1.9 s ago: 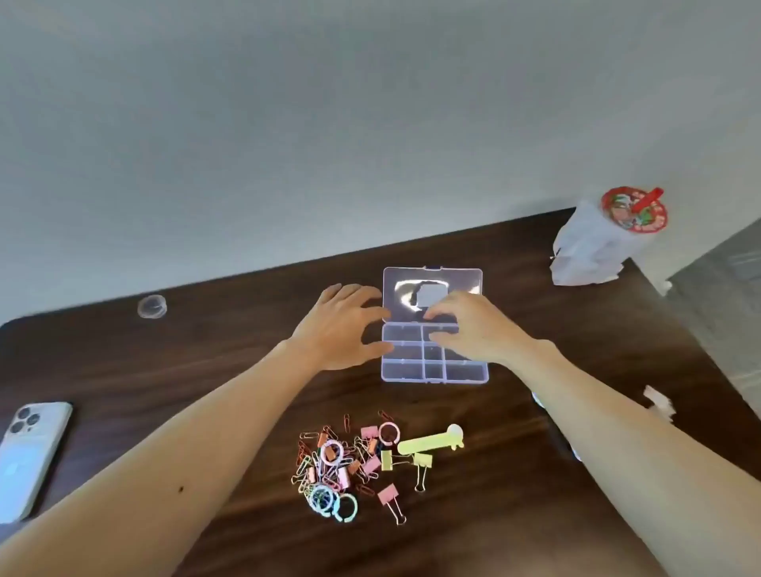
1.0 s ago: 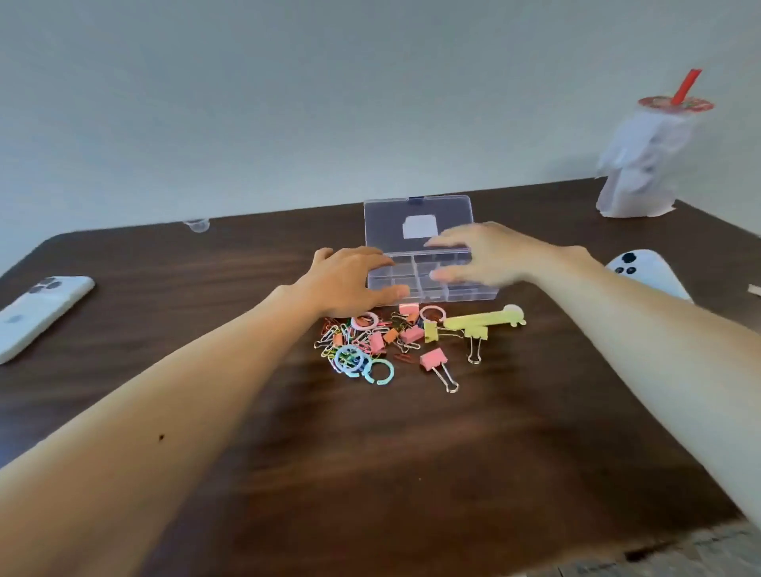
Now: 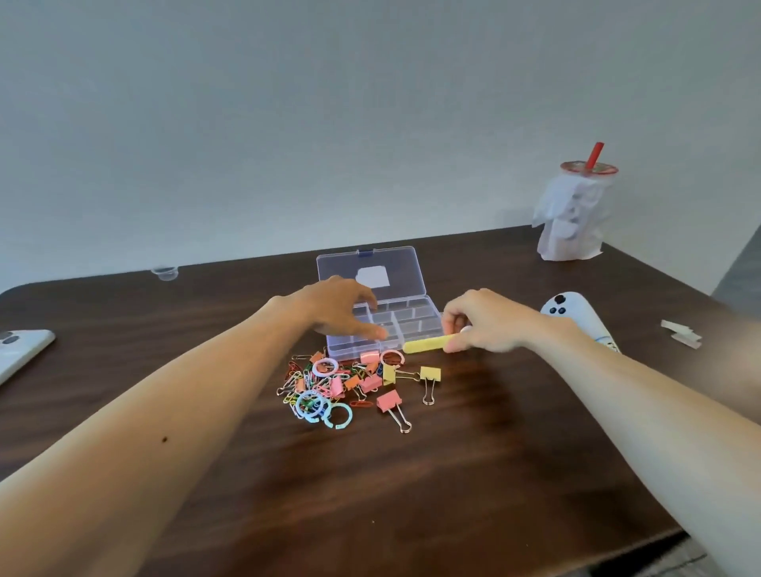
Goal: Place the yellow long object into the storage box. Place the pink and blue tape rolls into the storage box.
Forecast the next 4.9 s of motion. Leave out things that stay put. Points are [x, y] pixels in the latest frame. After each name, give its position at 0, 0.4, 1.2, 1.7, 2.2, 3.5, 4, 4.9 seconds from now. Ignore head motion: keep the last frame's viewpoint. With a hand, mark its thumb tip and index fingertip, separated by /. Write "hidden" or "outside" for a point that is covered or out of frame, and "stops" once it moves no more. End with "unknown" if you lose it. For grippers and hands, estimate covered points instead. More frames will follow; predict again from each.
yellow utility knife: [435, 343] [426, 293] [395, 294] [385, 302] stops
left hand: [386, 329]/[375, 306] [382, 279]/[374, 301] [374, 317]/[366, 285] [374, 316]/[365, 292] [375, 313]/[368, 299] [378, 312]/[368, 301] [340, 380]/[341, 359] [319, 366]/[318, 357]
right hand: [442, 347]/[447, 340] [430, 297]/[434, 290] [397, 289]/[391, 287] [391, 288]/[387, 290] [391, 288]/[390, 288] [397, 285]/[400, 285] [387, 355]/[389, 344] [388, 357]/[394, 358]

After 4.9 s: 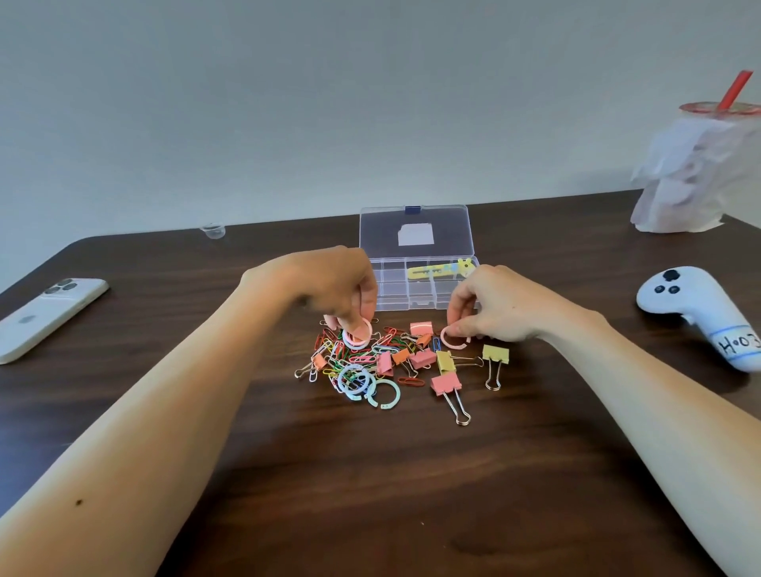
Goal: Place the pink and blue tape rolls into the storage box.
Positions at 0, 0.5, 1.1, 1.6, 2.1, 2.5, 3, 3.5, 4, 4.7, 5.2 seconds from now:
pink plastic ring: [454, 338] [447, 315] [393, 384] [396, 387] [409, 387] [407, 381] [408, 381] [407, 382] [409, 377] [433, 284] [400, 246]
pale pink plastic ring: [357, 333] [362, 318] [343, 375] [340, 381] [334, 377] [327, 375] [326, 391] [326, 394] [331, 363] [360, 283] [369, 248]
turquoise plastic ring: [383, 394] [383, 394] [383, 394] [391, 393] [407, 391] [405, 385] [406, 385] [405, 386] [405, 383] [429, 287] [397, 250]
light blue plastic rings: [356, 381] [356, 381] [356, 381] [352, 390] [347, 387] [342, 386] [342, 403] [345, 403] [356, 372] [371, 282] [379, 250]
left hand: [364, 334]/[364, 323] [363, 315]/[375, 309] [347, 378]/[362, 362] [339, 380]/[353, 378] [334, 378]/[354, 370] [320, 372]/[352, 376] [329, 389]/[353, 388] [329, 390]/[359, 387] [336, 365]/[348, 366] [358, 284]/[371, 275] [370, 250]/[382, 244]
right hand: [444, 331]/[450, 331] [442, 306]/[437, 309] [385, 381]/[390, 377] [397, 381]/[397, 377] [410, 381]/[407, 379] [399, 378]/[401, 375] [401, 377]/[403, 375] [398, 378]/[401, 375] [406, 375]/[404, 375] [432, 281]/[431, 280] [393, 248]/[396, 243]

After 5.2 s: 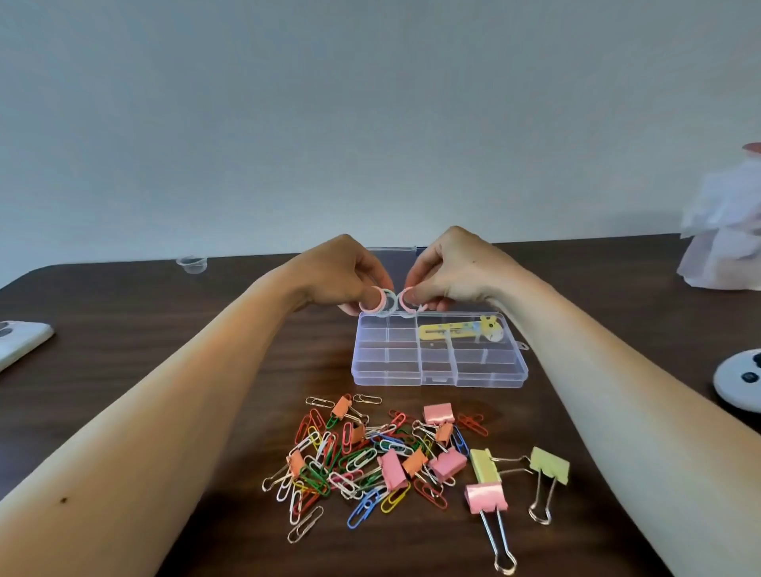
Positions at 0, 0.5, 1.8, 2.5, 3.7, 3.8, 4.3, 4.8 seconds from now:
pink plastic ring: [411, 300] [406, 310] [403, 326] stops
pale pink plastic ring: [373, 301] [378, 320] [374, 325] stops
turquoise plastic ring: [408, 305] [405, 314] [401, 328] stops
light blue plastic rings: [385, 302] [380, 312] [381, 319] [381, 322] [378, 313] [380, 300] [381, 329] [379, 329]
left hand: [375, 303]/[389, 296] [382, 316]/[389, 304] [389, 307]/[383, 308] [389, 302]/[384, 309] [381, 291]/[375, 296] [380, 277]/[376, 282] [407, 308]/[400, 309] [382, 319]/[378, 315]
right hand: [402, 303]/[406, 296] [402, 308]/[406, 306] [403, 314]/[401, 313] stops

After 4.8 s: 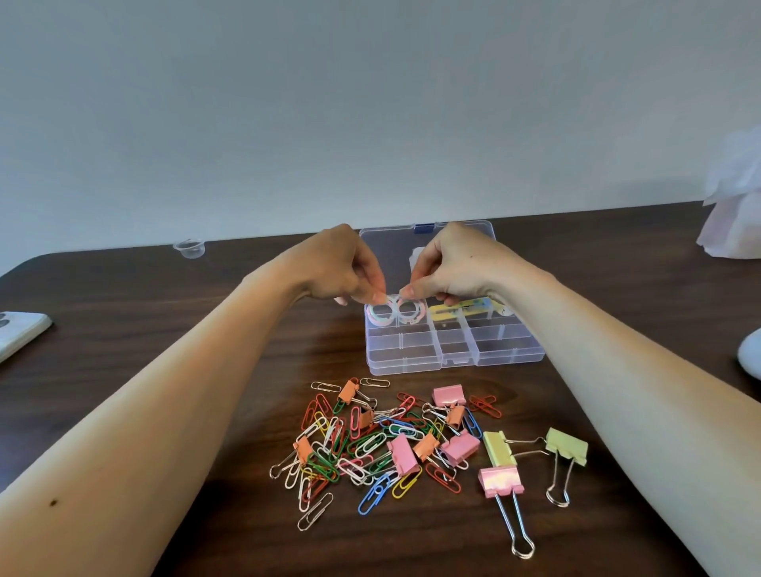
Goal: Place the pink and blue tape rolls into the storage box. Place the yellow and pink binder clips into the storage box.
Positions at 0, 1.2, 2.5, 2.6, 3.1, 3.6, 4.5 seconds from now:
yellow binder clip: [566, 447] [566, 447] [566, 447] [566, 447] [566, 447] [566, 447] [567, 425]
pink binder clip: [448, 395] [448, 395] [448, 395] [448, 395] [445, 395] [462, 388] [454, 378]
small orange binder clip: [455, 415] [455, 415] [455, 415] [455, 415] [455, 415] [472, 412] [498, 407]
left hand: [386, 299]/[382, 295] [405, 300]/[387, 301] [401, 287]/[389, 290] [404, 305]/[391, 304] [353, 406]/[366, 377] [465, 421]/[447, 396] [466, 397]/[465, 373]
right hand: [397, 293]/[411, 293] [406, 306]/[406, 297] [406, 280]/[410, 280] [409, 287]/[413, 288] [433, 400]/[437, 372] [454, 383]/[459, 379] [557, 459]/[550, 424]

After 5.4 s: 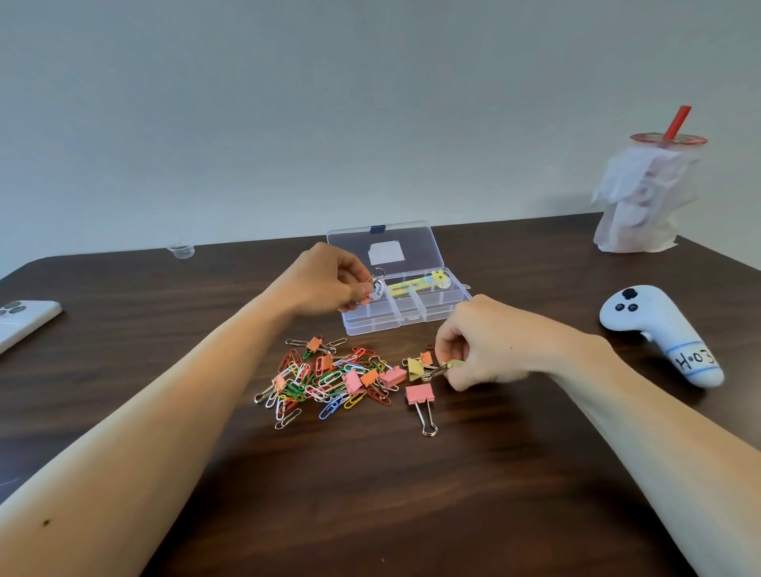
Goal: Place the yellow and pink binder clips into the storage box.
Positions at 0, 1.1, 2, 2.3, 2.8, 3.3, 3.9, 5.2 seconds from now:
yellow binder clip: [453, 366] [482, 256] [458, 255] [454, 259] [446, 257] [431, 269] [411, 294] [409, 292]
yellow binder clip: [415, 366] [452, 244] [419, 256] [430, 267] [435, 291] stops
pink binder clip: [365, 297] [410, 294] stops
pink binder clip: [353, 382] [353, 382] [353, 382] [353, 382] [353, 382] [353, 382] [353, 382] [352, 359]
left hand: [366, 287]/[367, 288] [416, 285]/[418, 288] [421, 260]/[414, 249] [416, 268]/[432, 263] [436, 258]/[431, 258] [428, 269]/[428, 271] [419, 283]/[415, 282] [366, 388]/[369, 367]
right hand: [450, 376]/[445, 369] [469, 266]/[474, 271] [449, 251]/[443, 255] [451, 251]/[444, 262] [444, 254]/[445, 250] [422, 253]/[428, 264] [431, 277]/[433, 280] [403, 392]/[414, 378]

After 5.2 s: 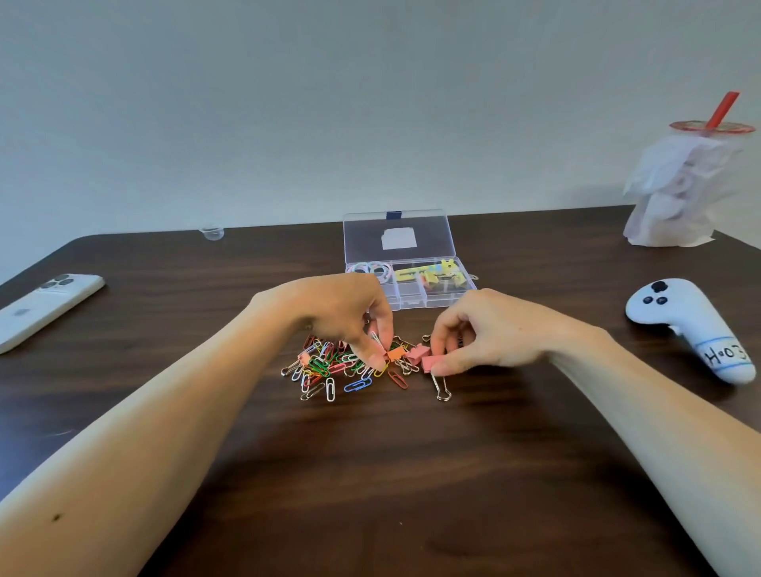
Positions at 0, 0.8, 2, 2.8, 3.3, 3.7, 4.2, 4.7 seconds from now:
pink binder clip: [434, 364] [454, 342] [478, 306] [465, 282] [461, 289] stops
pink binder clip: [375, 339] [371, 327] hidden hidden hidden hidden [417, 252] [436, 265]
pink binder clip: [417, 353] [417, 353] [418, 345] [419, 285] [439, 245] [438, 252] [434, 291] [434, 291]
left hand: [387, 367]/[391, 347] [383, 343]/[387, 330] [427, 358]/[424, 343] [422, 277]/[429, 282] [438, 240]/[427, 247] [418, 214]/[410, 241] [434, 256]/[417, 231] [453, 286]/[432, 235]
right hand: [424, 371]/[435, 360] [452, 356]/[433, 341] [455, 300]/[462, 306] [462, 279]/[461, 280] [447, 261]/[445, 270] [458, 261]/[451, 261] [452, 255]/[451, 265] [436, 265]/[439, 257]

